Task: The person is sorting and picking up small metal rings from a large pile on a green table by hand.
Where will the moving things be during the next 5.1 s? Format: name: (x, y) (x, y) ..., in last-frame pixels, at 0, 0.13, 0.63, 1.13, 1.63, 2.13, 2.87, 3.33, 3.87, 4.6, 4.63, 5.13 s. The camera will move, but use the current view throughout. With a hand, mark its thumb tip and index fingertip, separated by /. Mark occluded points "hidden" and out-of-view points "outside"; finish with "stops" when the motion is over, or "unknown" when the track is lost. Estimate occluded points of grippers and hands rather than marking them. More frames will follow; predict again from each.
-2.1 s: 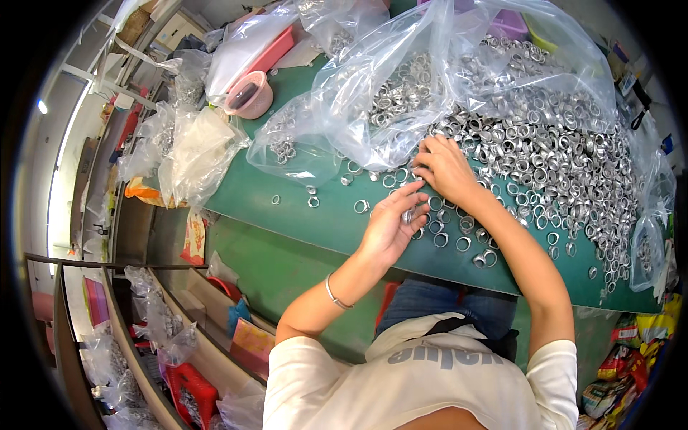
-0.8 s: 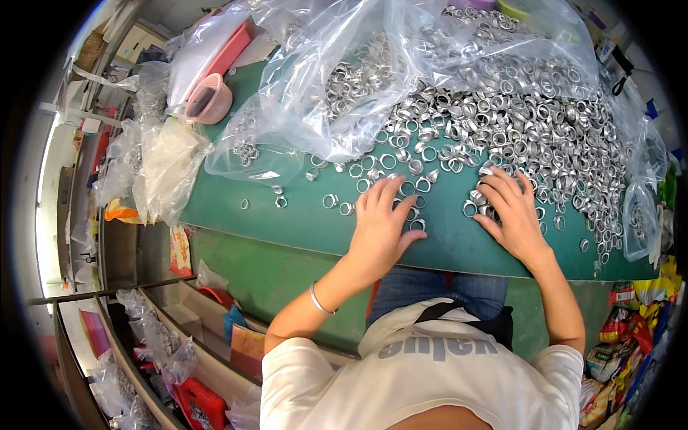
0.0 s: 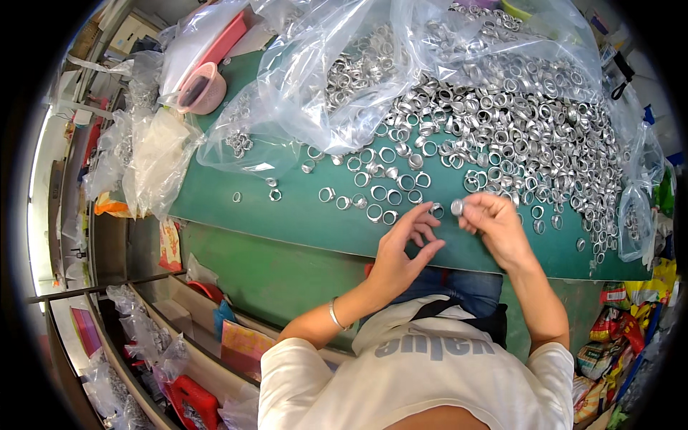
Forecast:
silver signet ring: (458, 207) (456, 224) (423, 233) (368, 182) hidden hidden hidden hidden hidden hidden hidden hidden
silver metal ring: hidden hidden hidden hidden hidden hidden (428, 204) (434, 197) (446, 207) hidden hidden hidden
handful of metal rings: hidden hidden hidden hidden hidden hidden hidden hidden hidden (383, 216) (387, 224) (388, 250)
left hand: (438, 245)/(434, 206) (451, 246)/(450, 214) (419, 239)/(420, 220) (372, 195)/(370, 176) (417, 237)/(423, 219) (383, 184)/(385, 168) (397, 233)/(398, 212) (386, 231)/(383, 216) (377, 208)/(376, 183) (373, 217)/(388, 201) (374, 218)/(393, 206) (389, 224)/(397, 218)
right hand: (463, 207)/(456, 208) (463, 223)/(450, 224) (467, 216)/(471, 195) (444, 217)/(446, 196) (443, 220)/(443, 207) (455, 200)/(455, 182) (432, 218)/(433, 204) (425, 210)/(419, 202) (432, 199)/(437, 207) (405, 201)/(412, 193) (403, 205)/(411, 197) (394, 200)/(386, 189)

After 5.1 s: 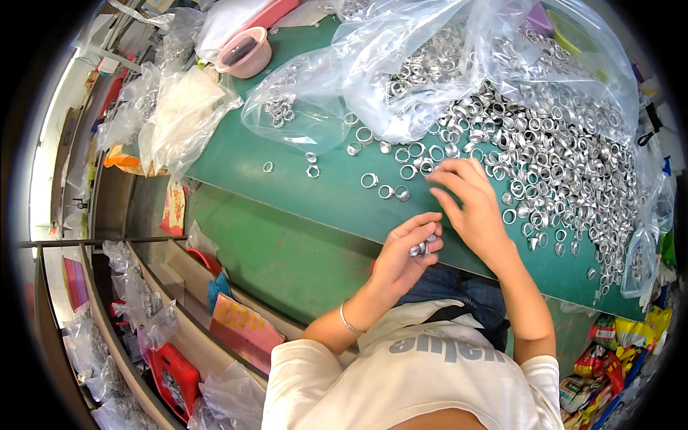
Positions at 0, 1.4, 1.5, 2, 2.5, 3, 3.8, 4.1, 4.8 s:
handful of metal rings: (421, 247) (422, 249) (422, 242) (443, 227) (529, 246) (567, 286) (575, 290) (572, 299) (574, 328)
left hand: (427, 222)/(435, 217) (431, 227)/(438, 212) (436, 227)/(441, 210) (447, 196)/(462, 193) (550, 261)/(557, 233) (582, 316)/(593, 296) (577, 271)/(582, 273) (583, 278)/(589, 282) (585, 339)/(609, 320)
right hand: (436, 199)/(432, 187) (465, 183)/(467, 178) (474, 190)/(476, 185) (489, 212)/(489, 197) (529, 233)/(531, 212) (558, 268)/(559, 257) (584, 287)/(592, 285) (588, 335)/(600, 319) (576, 308)/(579, 295)

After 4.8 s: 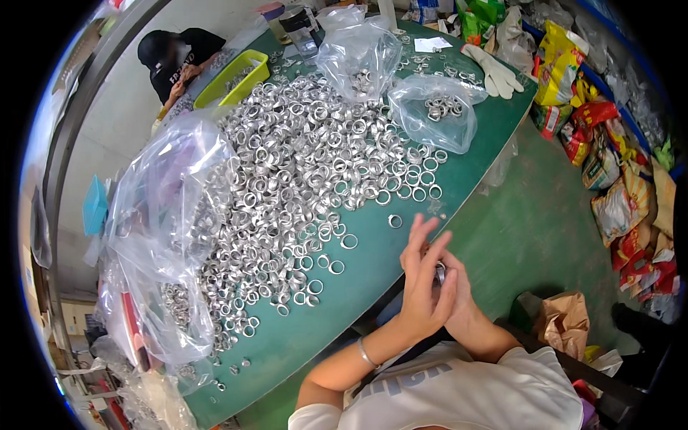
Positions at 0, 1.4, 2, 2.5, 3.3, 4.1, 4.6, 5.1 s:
handful of metal rings: (439, 274) (329, 176) (258, 234) (209, 196) hidden hidden hidden hidden
left hand: (451, 276)/(447, 228) outside outside outside (219, 429)/(193, 423) (292, 321)/(277, 308) (332, 323)/(316, 307) (339, 319)/(321, 308)
right hand: (436, 243)/(419, 237) (307, 157)/(302, 164) (240, 212)/(234, 229) (188, 187)/(199, 192) (321, 294)/(293, 267) (314, 291)/(309, 288) (310, 282)/(303, 279) (299, 284)/(295, 278)

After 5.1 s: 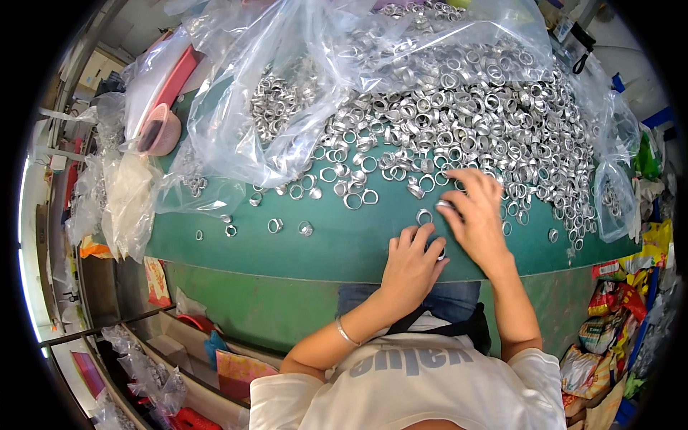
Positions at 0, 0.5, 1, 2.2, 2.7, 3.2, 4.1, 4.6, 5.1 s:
handful of metal rings: hidden hidden hidden (396, 243) (399, 241) (411, 238) (408, 240) (415, 240) (402, 245)
left hand: (441, 263)/(442, 242) (419, 260)/(425, 241) (436, 262)/(440, 239) (402, 244)/(398, 231) (413, 247)/(404, 217) (417, 256)/(413, 220) (406, 250)/(414, 222) (417, 255)/(424, 229) (409, 247)/(393, 211)
right hand: (448, 205)/(451, 197) (461, 218)/(466, 205) (467, 202)/(471, 192) (445, 220)/(445, 202) (432, 229)/(433, 209) (427, 233)/(424, 214) (434, 203)/(437, 198) (437, 194)/(437, 185) (435, 228)/(429, 214)

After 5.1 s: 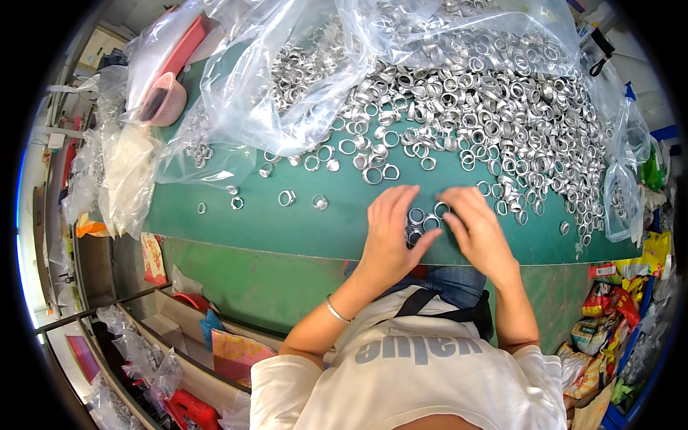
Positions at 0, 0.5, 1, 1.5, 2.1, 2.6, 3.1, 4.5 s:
handful of metal rings: (420, 225) (397, 233) (408, 260) (417, 281) (423, 295) (415, 289) (422, 295) (421, 307)
left hand: (426, 228)/(414, 189) (402, 273)/(421, 288) (389, 247)/(418, 248) (418, 265)/(436, 264) (429, 282)/(447, 275) (420, 272)/(439, 269) (427, 270)/(445, 279) (433, 290)/(444, 290)
right hand: (454, 210)/(449, 195) (402, 264)/(385, 216) (403, 286)/(384, 261) (453, 189)/(463, 162) (454, 209)/(458, 186) (438, 275)/(432, 259) (465, 211)/(468, 189) (413, 226)/(417, 190)

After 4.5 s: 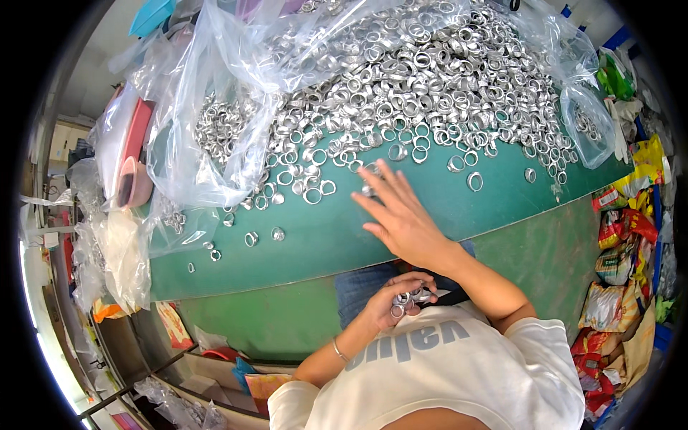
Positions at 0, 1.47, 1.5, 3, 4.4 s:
handful of metal rings: (410, 301) (401, 289) (402, 289) (387, 255) (386, 275)
left hand: (416, 281)/(428, 278) (401, 267)/(413, 264) (403, 267)/(414, 264) (363, 233)/(387, 217) (369, 253)/(387, 237)
right hand: (369, 228)/(360, 194) (404, 203)/(403, 191) (400, 202)/(397, 188) (399, 222)/(381, 204) (402, 215)/(394, 193)

